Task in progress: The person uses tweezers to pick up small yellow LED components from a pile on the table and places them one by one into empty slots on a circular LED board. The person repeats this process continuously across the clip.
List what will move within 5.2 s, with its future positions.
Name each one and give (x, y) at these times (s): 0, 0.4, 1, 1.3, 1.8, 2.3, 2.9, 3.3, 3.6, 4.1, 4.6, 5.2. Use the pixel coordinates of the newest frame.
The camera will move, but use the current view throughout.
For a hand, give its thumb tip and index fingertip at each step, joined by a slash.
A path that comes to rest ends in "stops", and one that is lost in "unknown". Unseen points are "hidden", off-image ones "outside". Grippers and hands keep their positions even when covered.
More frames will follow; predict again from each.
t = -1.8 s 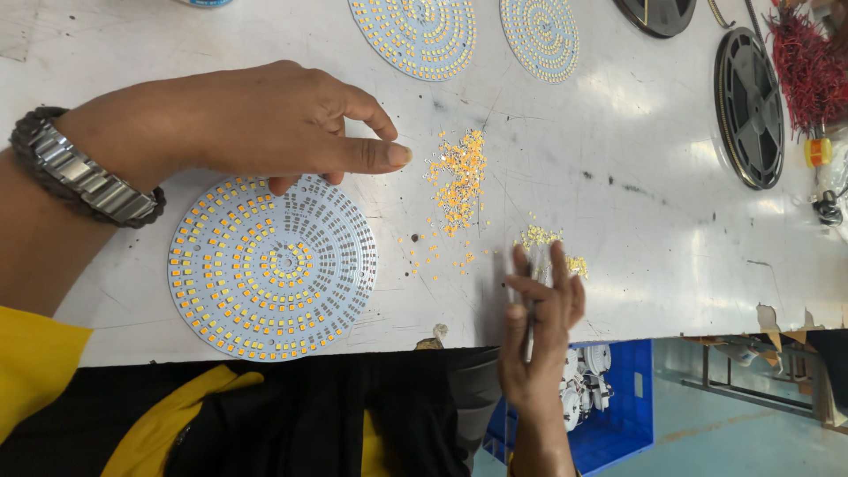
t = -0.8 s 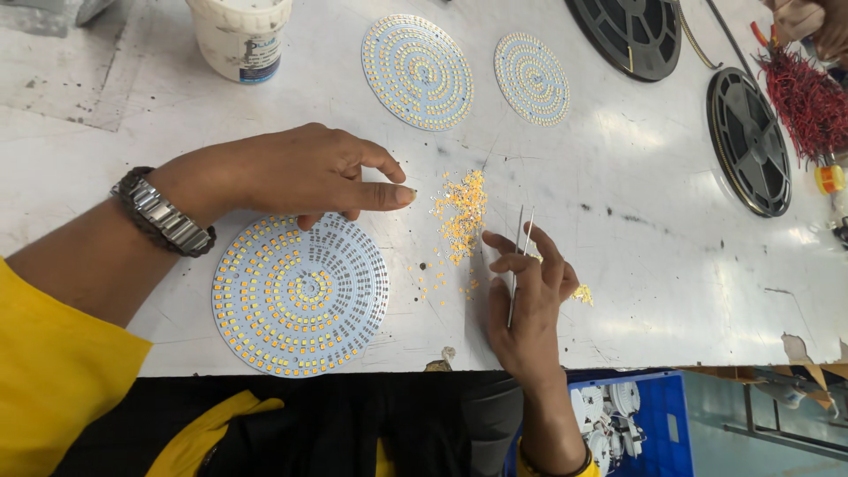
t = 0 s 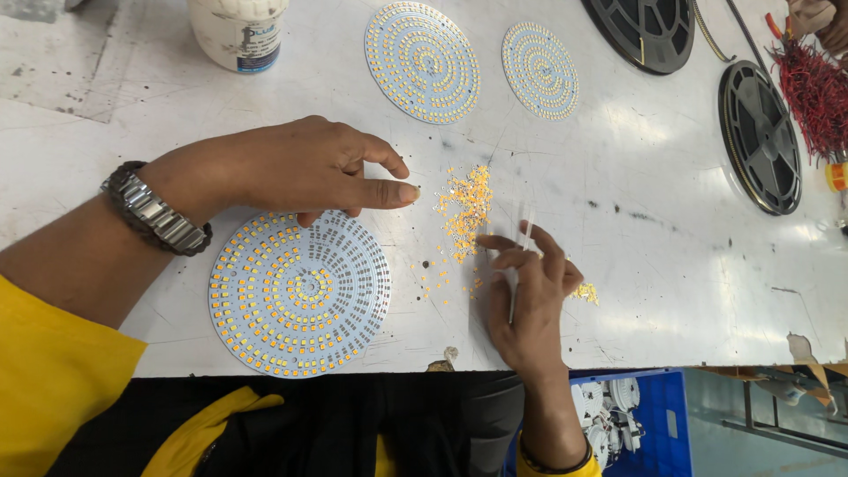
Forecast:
metal tweezers: (521, 262) (533, 261) (553, 272) (547, 260) (536, 246) (544, 252) (538, 301) (538, 290) (552, 319) (530, 308) (525, 296) (543, 312)
right hand: (503, 283)/(497, 267) (515, 279)/(513, 261) (532, 275)/(526, 267) (501, 267)/(526, 263) (521, 247)/(519, 254) (530, 266)/(528, 263) (496, 304)/(524, 284) (491, 294)/(527, 275) (517, 319)/(529, 316) (482, 313)/(511, 315) (499, 296)/(504, 300) (522, 311)/(522, 314)

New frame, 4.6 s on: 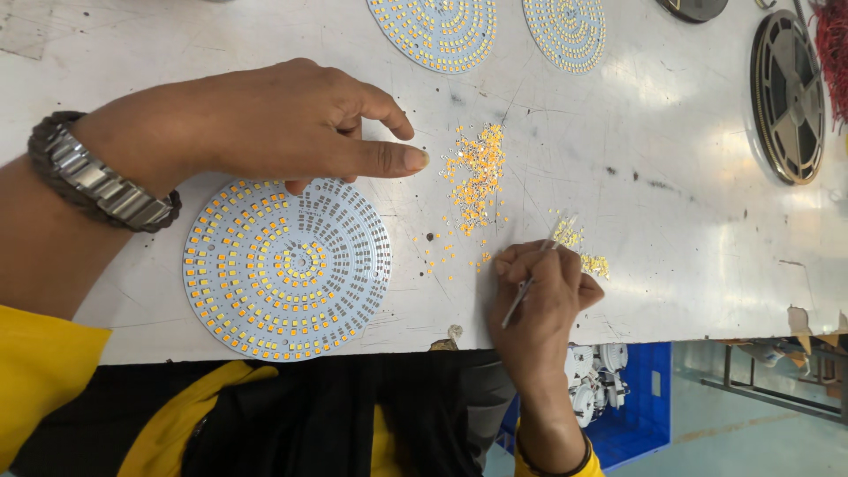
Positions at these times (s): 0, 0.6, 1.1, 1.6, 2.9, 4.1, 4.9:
metal tweezers: (535, 272) (554, 290) (562, 284) (544, 273) (553, 249) (538, 251) (569, 273)
left hand: (411, 172)/(388, 135) (418, 172)/(389, 137) (426, 177)/(395, 141) (413, 174)/(386, 140) (428, 180)/(394, 148) stops
right hand: (506, 271)/(513, 276) (531, 287)/(532, 292) (534, 278)/(537, 282) (498, 270)/(519, 280) (530, 245)/(533, 255) (511, 251)/(519, 261) (552, 266)/(549, 273)

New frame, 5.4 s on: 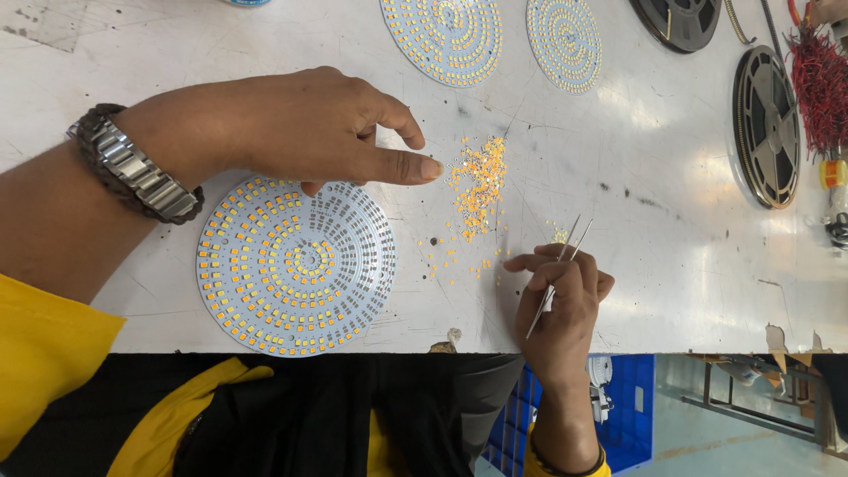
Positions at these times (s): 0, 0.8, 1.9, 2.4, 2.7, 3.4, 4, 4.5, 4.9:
metal tweezers: (555, 278) (562, 318) (502, 312) (493, 303) (516, 263) (520, 263) (578, 273) (539, 273) (534, 274)
left hand: (438, 186)/(401, 152) (427, 182)/(400, 151) (432, 183)/(405, 147) (435, 183)/(406, 146) (439, 180)/(410, 152) (432, 178)/(412, 148) (422, 181)/(405, 150) stops
right hand: (541, 276)/(537, 285) (543, 303)/(548, 314) (454, 315)/(485, 310) (449, 312)/(473, 305) (482, 268)/(497, 255) (496, 277)/(506, 259) (546, 272)/(563, 262) (514, 281)/(523, 269) (510, 291)/(516, 273)

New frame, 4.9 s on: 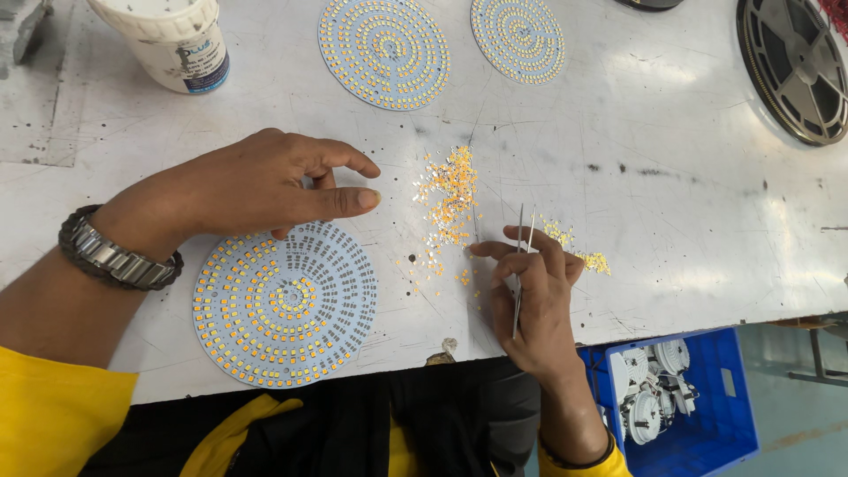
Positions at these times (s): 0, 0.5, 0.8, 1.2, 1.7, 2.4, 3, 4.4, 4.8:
metal tweezers: (521, 272) (524, 284) (565, 282) (547, 291) (548, 282) (552, 294) (538, 284) (548, 284) (557, 307)
right hand: (503, 293)/(499, 274) (504, 295)/(504, 288) (537, 276)/(537, 280) (528, 288)/(525, 289) (508, 289)/(529, 287) (532, 281)/(536, 292) (520, 284)/(520, 288) (532, 278)/(534, 292) (533, 292)/(538, 305)

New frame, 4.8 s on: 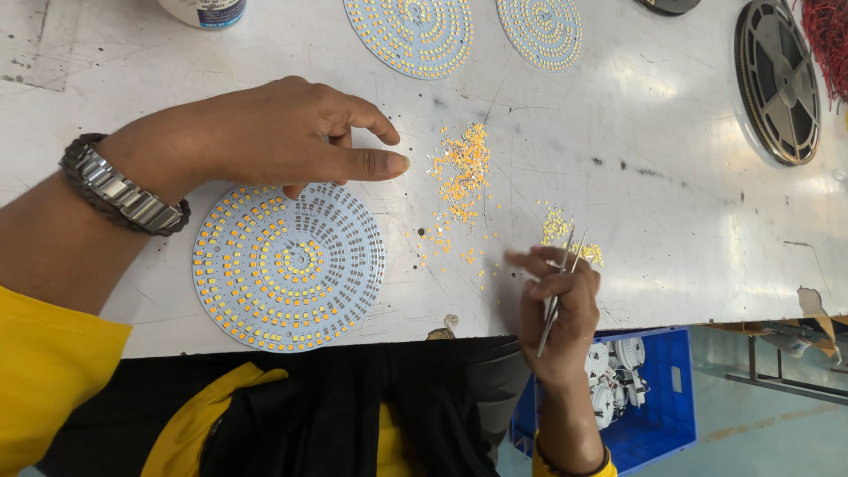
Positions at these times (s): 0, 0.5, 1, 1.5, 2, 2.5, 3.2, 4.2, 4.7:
metal tweezers: (558, 291) (564, 347) (543, 340) (570, 342) (506, 371) (522, 358) (514, 352) (444, 400) (444, 399)
partly filled circular LED board: (289, 264) (289, 264) (289, 264) (315, 270) (365, 270) stops
left hand: (395, 176)/(377, 141) (402, 170)/(379, 139) (328, 90)/(312, 65) (118, 303)/(148, 223) (306, 73)/(305, 63) (315, 113)/(330, 118) (315, 121)/(340, 129) (367, 131)/(377, 135) (360, 135)/(372, 138)
right hand: (535, 276)/(540, 289) (549, 340)/(551, 314) (548, 350)/(531, 320) (586, 351)/(572, 311) (489, 360)/(505, 362) (496, 334)/(513, 338) (489, 338)/(504, 330) (420, 377)/(435, 373) (421, 375)/(432, 365)

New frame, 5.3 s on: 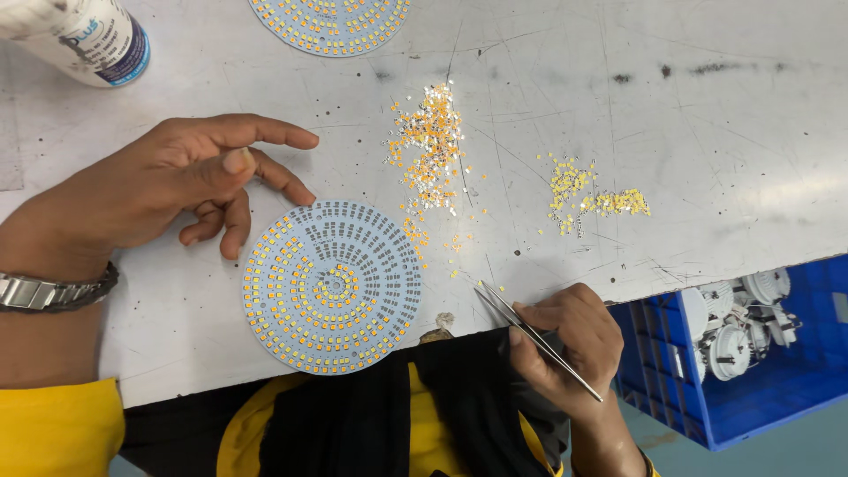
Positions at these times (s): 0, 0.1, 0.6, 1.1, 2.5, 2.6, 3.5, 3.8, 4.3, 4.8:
metal tweezers: (539, 341) (541, 346) (539, 343) (469, 382) (523, 324) (527, 323) (465, 362) (468, 361) (520, 327) (515, 330)
left hand: (248, 160)/(307, 151) (249, 161)/(306, 149) (251, 164)/(308, 148) (259, 158)/(315, 142) (259, 169)/(311, 150) (258, 168)/(311, 150) (271, 166)/(320, 143) (272, 168)/(320, 140) (263, 164)/(315, 148) (261, 165)/(313, 148)
right hand: (513, 323)/(527, 314) (512, 327)/(525, 321) (511, 324)/(522, 317) (439, 361)/(455, 356) (494, 307)/(511, 296) (500, 305)/(514, 295) (432, 343)/(445, 334) (437, 345)/(448, 334) (493, 311)/(507, 304) (485, 315)/(502, 304)

